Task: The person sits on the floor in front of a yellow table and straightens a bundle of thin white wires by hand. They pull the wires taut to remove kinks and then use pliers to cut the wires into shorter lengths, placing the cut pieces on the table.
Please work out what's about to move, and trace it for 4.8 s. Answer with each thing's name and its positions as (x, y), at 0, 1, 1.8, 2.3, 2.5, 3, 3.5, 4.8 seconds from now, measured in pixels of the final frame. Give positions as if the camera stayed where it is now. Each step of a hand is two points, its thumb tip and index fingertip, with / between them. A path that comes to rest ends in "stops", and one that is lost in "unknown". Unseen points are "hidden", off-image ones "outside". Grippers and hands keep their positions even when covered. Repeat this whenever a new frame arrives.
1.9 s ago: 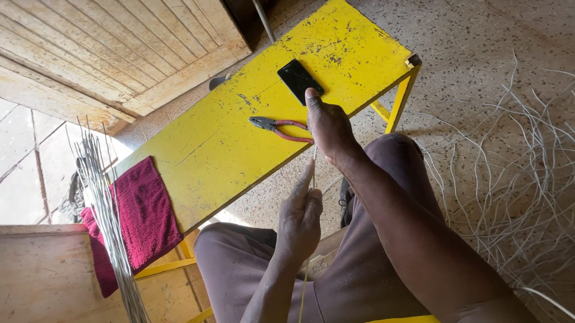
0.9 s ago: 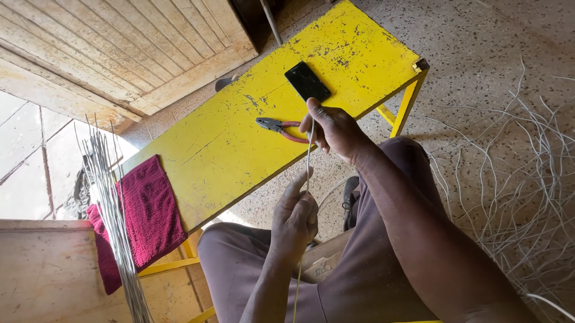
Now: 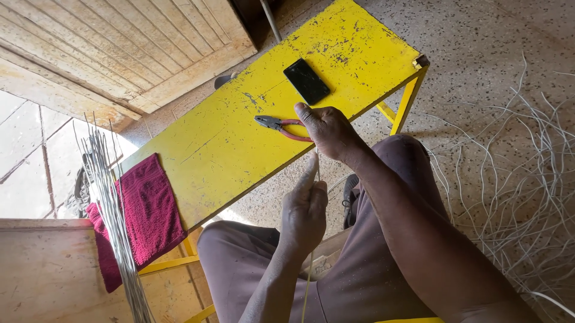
red-handled pliers: (282, 126) (282, 126) (282, 126) (282, 126) (282, 126) (282, 126) (282, 126) (275, 183)
thin white wire: (314, 202) (296, 216) (298, 216) (292, 219) (290, 223) (283, 218) (264, 236) (242, 259)
left hand: (320, 187)/(315, 156) (297, 175)/(309, 160) (304, 178)/(311, 156) (297, 177)/(302, 157) (292, 176)/(298, 157) (285, 177)/(295, 161) (268, 190)/(272, 167) (243, 191)/(252, 184)
right hand: (300, 105)/(311, 140) (295, 114)/(294, 145) (292, 108)/(296, 148) (294, 115)/(283, 145) (280, 128)/(274, 147) (291, 121)/(281, 145) (294, 144)/(297, 123) (282, 195)/(293, 204)

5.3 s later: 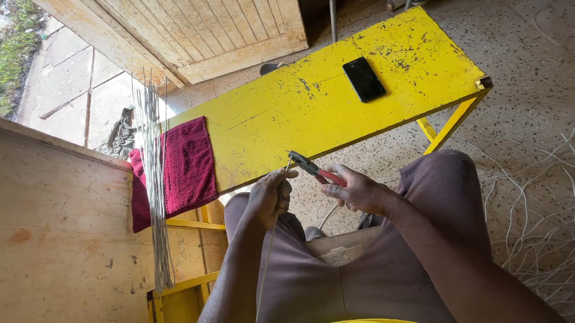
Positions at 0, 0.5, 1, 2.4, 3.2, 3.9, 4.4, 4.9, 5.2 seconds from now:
red-handled pliers: (318, 172) (320, 180) (323, 179) (321, 180) (321, 180) (322, 179) (323, 180) (328, 175) (330, 175)
thin white wire: (272, 233) (276, 238) (276, 240) (275, 240) (274, 239) (276, 241) (277, 242) (285, 243) (289, 244)
left hand: (282, 172)/(294, 174) (286, 175)/(297, 184) (287, 176)/(297, 187) (286, 186)/(295, 178) (285, 180)/(293, 171) (283, 175)/(296, 181) (286, 190)/(298, 178) (294, 193)/(296, 177) (297, 200)/(296, 177)
right hand: (321, 187)/(326, 172) (323, 201)/(326, 201) (324, 198)/(331, 199) (325, 193)/(329, 186) (326, 192)/(322, 187) (324, 189)/(326, 186) (324, 191)/(330, 201) (329, 186)/(335, 197) (332, 186)/(341, 198)

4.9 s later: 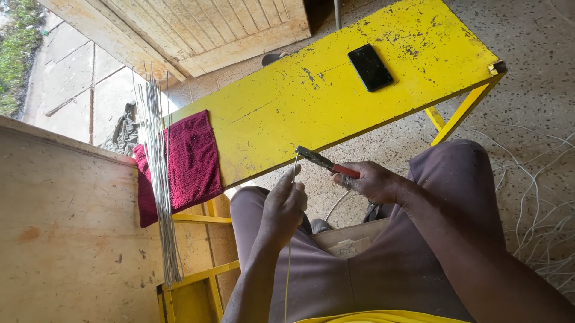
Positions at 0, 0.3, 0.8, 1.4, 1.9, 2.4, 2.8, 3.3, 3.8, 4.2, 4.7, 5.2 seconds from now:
red-handled pliers: (332, 166) (335, 166) (336, 168) (334, 166) (334, 162) (327, 166) (326, 167) (334, 151) (346, 122) (347, 114) stops
thin white wire: (290, 235) (294, 236) (290, 241) (287, 238) (288, 232) (285, 228) (285, 228) (285, 218) (287, 215) (302, 211) (314, 208) (317, 207)
left hand: (298, 185)/(300, 169) (301, 192)/(300, 169) (302, 202)/(301, 172) (299, 198)/(302, 174) (300, 182)/(306, 165) (293, 179)/(301, 161) (292, 183)/(299, 163) (292, 179)/(303, 165) (291, 178)/(303, 165) (309, 178)/(322, 165) (319, 181)/(333, 167) (323, 181)/(335, 168)
right hand: (333, 177)/(340, 188) (337, 177)/(346, 190) (337, 176)/(354, 189) (340, 175)/(349, 185) (337, 174)/(329, 168) (332, 178)/(323, 165) (330, 175)/(325, 169) (337, 166)/(333, 159) (348, 140)/(356, 115) (331, 122)/(320, 131) (331, 144)/(323, 136) (329, 140)/(325, 138)

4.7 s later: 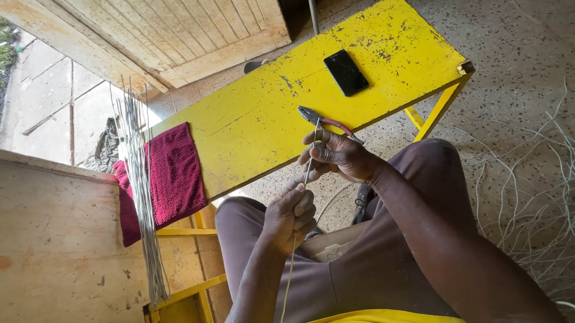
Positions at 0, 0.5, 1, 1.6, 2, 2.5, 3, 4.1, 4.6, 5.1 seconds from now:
thin white wire: (298, 215) (301, 214) (320, 216) (333, 209) (333, 209) (336, 201) (346, 201) (352, 195) (356, 188) (364, 189)
left hand: (302, 188)/(315, 173) (305, 188)/(317, 174) (323, 200)/(335, 184) (337, 200)/(342, 180) (337, 199)/(341, 177) (328, 197)/(349, 195) (340, 217)/(355, 212) (343, 220)/(353, 195) (357, 197)/(364, 183) (363, 202)/(372, 180)
right hand: (311, 151)/(304, 142) (309, 146)/(306, 145) (334, 122)/(321, 128) (349, 113)/(332, 119) (347, 116)/(331, 121) (390, 95)/(370, 92) (398, 97)/(386, 86) (382, 97)/(362, 101) (394, 95)/(384, 116) (377, 97)/(371, 117)

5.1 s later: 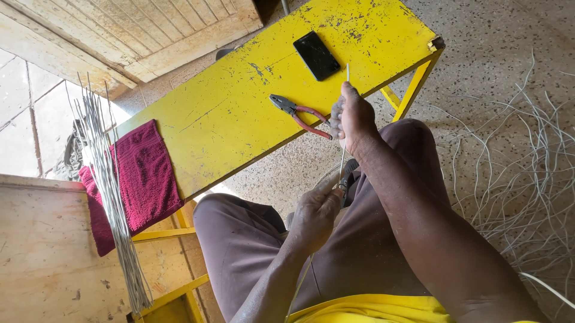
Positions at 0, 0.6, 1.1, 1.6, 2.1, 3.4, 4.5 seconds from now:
thin white wire: (340, 178) (328, 174) (338, 182) (338, 165) (339, 160) (348, 149) (348, 149)
left hand: (338, 191)/(346, 168) (325, 186)/(332, 168) (320, 209)/(334, 192) (327, 196)/(335, 171) (328, 197)/(335, 173) (332, 207)/(337, 180) (337, 194)/(340, 164)
right hand: (346, 82)/(341, 103) (360, 78)/(348, 101) (400, 65)/(382, 80) (359, 82)/(353, 105) (360, 79)/(348, 105) (367, 67)/(365, 85) (365, 70)/(363, 88)

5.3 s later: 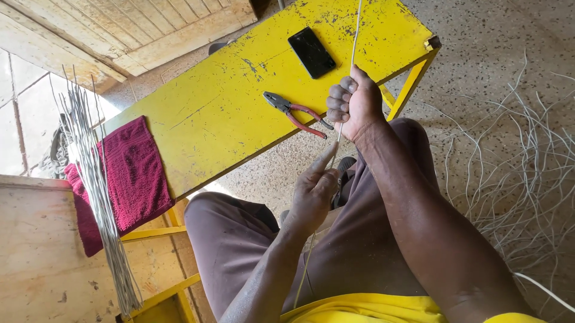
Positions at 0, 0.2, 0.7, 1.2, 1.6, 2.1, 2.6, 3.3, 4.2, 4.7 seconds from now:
thin white wire: (339, 139) (340, 140) (354, 134) (355, 137) (358, 132) (306, 125) (100, 205) hidden hidden hidden
left hand: (335, 173)/(336, 142) (336, 175)/(337, 145) (308, 192)/(333, 198) (323, 209)/(337, 197) (298, 201)/(336, 209) (289, 224)/(299, 213) (116, 262)/(114, 250) (138, 247)/(129, 238) (375, 188)/(383, 177) (459, 205)/(466, 199)
right hand: (351, 67)/(355, 88) (354, 65)/(359, 88) (405, 56)/(389, 76) (378, 64)/(378, 82) (397, 59)/(389, 76) (377, 56)/(348, 65) (309, 103)/(298, 112) (325, 96)/(315, 106) (453, 139)/(442, 143) (446, 201)/(448, 208)

